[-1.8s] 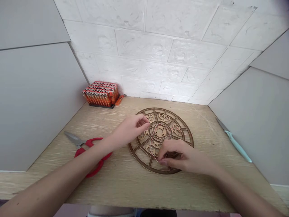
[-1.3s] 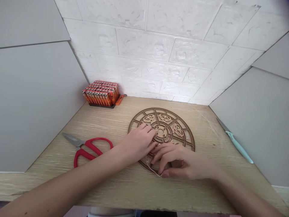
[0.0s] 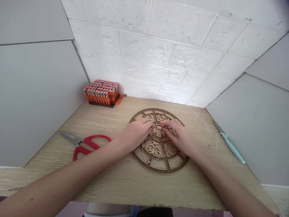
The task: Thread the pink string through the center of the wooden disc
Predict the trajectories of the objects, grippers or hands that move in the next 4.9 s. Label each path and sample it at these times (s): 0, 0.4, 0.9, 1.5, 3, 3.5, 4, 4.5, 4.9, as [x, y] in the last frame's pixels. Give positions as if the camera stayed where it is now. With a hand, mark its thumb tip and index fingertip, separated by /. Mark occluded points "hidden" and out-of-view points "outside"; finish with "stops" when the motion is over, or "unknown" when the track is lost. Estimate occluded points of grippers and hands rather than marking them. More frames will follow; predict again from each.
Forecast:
pink string: [150, 162] [151, 162] [154, 158] [154, 157] [153, 155] [152, 154] [152, 153] [153, 154] [154, 157]
left hand: [153, 128]/[153, 129] [153, 130]/[153, 131] [151, 128]/[153, 129] [150, 130]/[155, 128] [153, 133]/[157, 128] [151, 133]/[155, 126] [149, 133]/[154, 126] [152, 134]/[156, 127] [152, 135]/[156, 132]

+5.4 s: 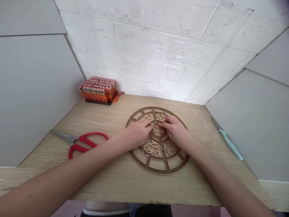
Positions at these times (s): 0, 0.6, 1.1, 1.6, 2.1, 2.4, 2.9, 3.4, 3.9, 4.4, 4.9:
pink string: [151, 155] [151, 155] [152, 158] [152, 158] [153, 162] [155, 167] [154, 164] stops
left hand: [149, 132]/[154, 129] [150, 136]/[155, 132] [153, 141]/[156, 134] [153, 142]/[156, 135] [154, 141]/[155, 136] [155, 144]/[158, 133] [151, 153]/[156, 133] [146, 131]/[149, 132] [147, 133]/[153, 130] [147, 134]/[155, 129] [147, 133]/[156, 128]
right hand: [166, 126]/[158, 126] [168, 127]/[156, 122] [168, 128]/[160, 126] [170, 131]/[164, 131] [167, 133]/[161, 131] [164, 132]/[160, 132] [163, 137]/[161, 132] [164, 137]/[162, 135] [164, 134]/[160, 131] [164, 129]/[163, 131] [164, 128]/[162, 129]

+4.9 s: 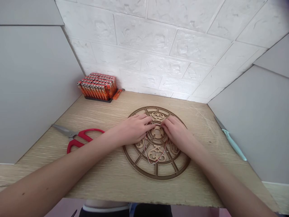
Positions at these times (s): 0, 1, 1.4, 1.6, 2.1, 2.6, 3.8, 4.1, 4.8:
pink string: [155, 163] [155, 163] [157, 166] [158, 166] [159, 165] [160, 126] [167, 111] [169, 106] [164, 119]
left hand: [148, 132]/[157, 126] [148, 131]/[155, 127] [148, 134]/[152, 135] [148, 141]/[152, 143] [150, 137]/[148, 140] [150, 118]/[150, 120] [144, 113]/[145, 114] [148, 120]/[152, 121] [155, 127]/[157, 121]
right hand: [165, 126]/[163, 128] [167, 131]/[162, 130] [166, 127]/[162, 124] [166, 128]/[163, 128] [168, 128]/[164, 127] [166, 131]/[162, 136] [179, 125]/[171, 111] [174, 122]/[174, 105] [169, 124]/[170, 111]

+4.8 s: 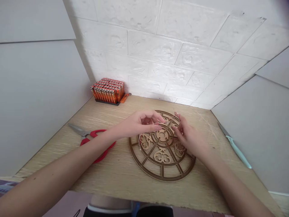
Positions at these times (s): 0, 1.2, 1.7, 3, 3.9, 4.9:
pink string: [170, 122] [171, 129] [170, 134] [167, 120] [165, 128] [168, 126]
left hand: [162, 129]/[163, 124] [161, 129]/[161, 128] [168, 134]/[167, 132] [154, 112]/[154, 117] [163, 127]/[165, 121] [165, 135]/[164, 132]
right hand: [174, 128]/[175, 115] [171, 135]/[173, 145] [164, 141]/[163, 147] [183, 125]/[180, 125] [172, 134]/[165, 127] [175, 126]/[176, 127]

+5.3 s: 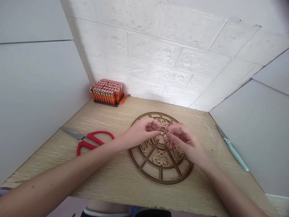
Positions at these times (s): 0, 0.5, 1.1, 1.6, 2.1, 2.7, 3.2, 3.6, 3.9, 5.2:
pink string: [164, 133] [161, 134] [166, 134] [176, 127] [168, 137] [169, 144] [170, 134] [168, 129] [171, 126] [156, 179]
left hand: [163, 133]/[160, 129] [162, 132]/[163, 130] [162, 134]/[163, 132] [150, 123]/[151, 124] [165, 137]/[164, 135] [164, 140]/[163, 140] [162, 129]/[160, 131] [159, 120]/[156, 122] [161, 124]/[156, 126] [165, 143]/[162, 146]
right hand: [170, 136]/[167, 130] [166, 137]/[161, 133] [170, 133]/[167, 133] [182, 124]/[179, 127] [175, 130]/[170, 129] [177, 127]/[172, 128] [187, 121]/[184, 126] [185, 121]/[184, 122] [190, 118]/[186, 123] [165, 131]/[163, 127]

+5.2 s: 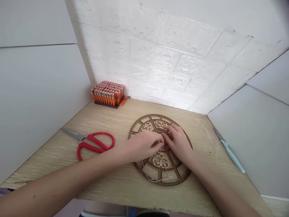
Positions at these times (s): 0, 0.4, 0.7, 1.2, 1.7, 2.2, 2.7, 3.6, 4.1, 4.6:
pink string: [156, 180] [156, 180] [158, 180] [155, 177] [161, 169] [169, 166] [172, 164] [172, 161] [182, 163] [180, 172]
carved wooden disc: [160, 142] [160, 142] [160, 142] [160, 142] [160, 142] [160, 142] [160, 142] [161, 140] [166, 137] [170, 140]
left hand: [164, 144]/[162, 147] [154, 132]/[149, 136] [155, 146]/[150, 146] [155, 141]/[152, 143] [162, 137]/[159, 138] [163, 134]/[160, 136] [147, 121]/[143, 119] [146, 117]/[145, 120] [152, 125]/[153, 115] [156, 133]/[154, 117]
right hand: [164, 133]/[162, 129] [164, 135]/[171, 142] [165, 141]/[162, 143] [163, 141]/[159, 143] [165, 139]/[163, 135] [170, 133]/[167, 132] [169, 133]/[164, 130] [165, 136]/[160, 132] [170, 132]/[164, 129] [168, 134]/[165, 134]

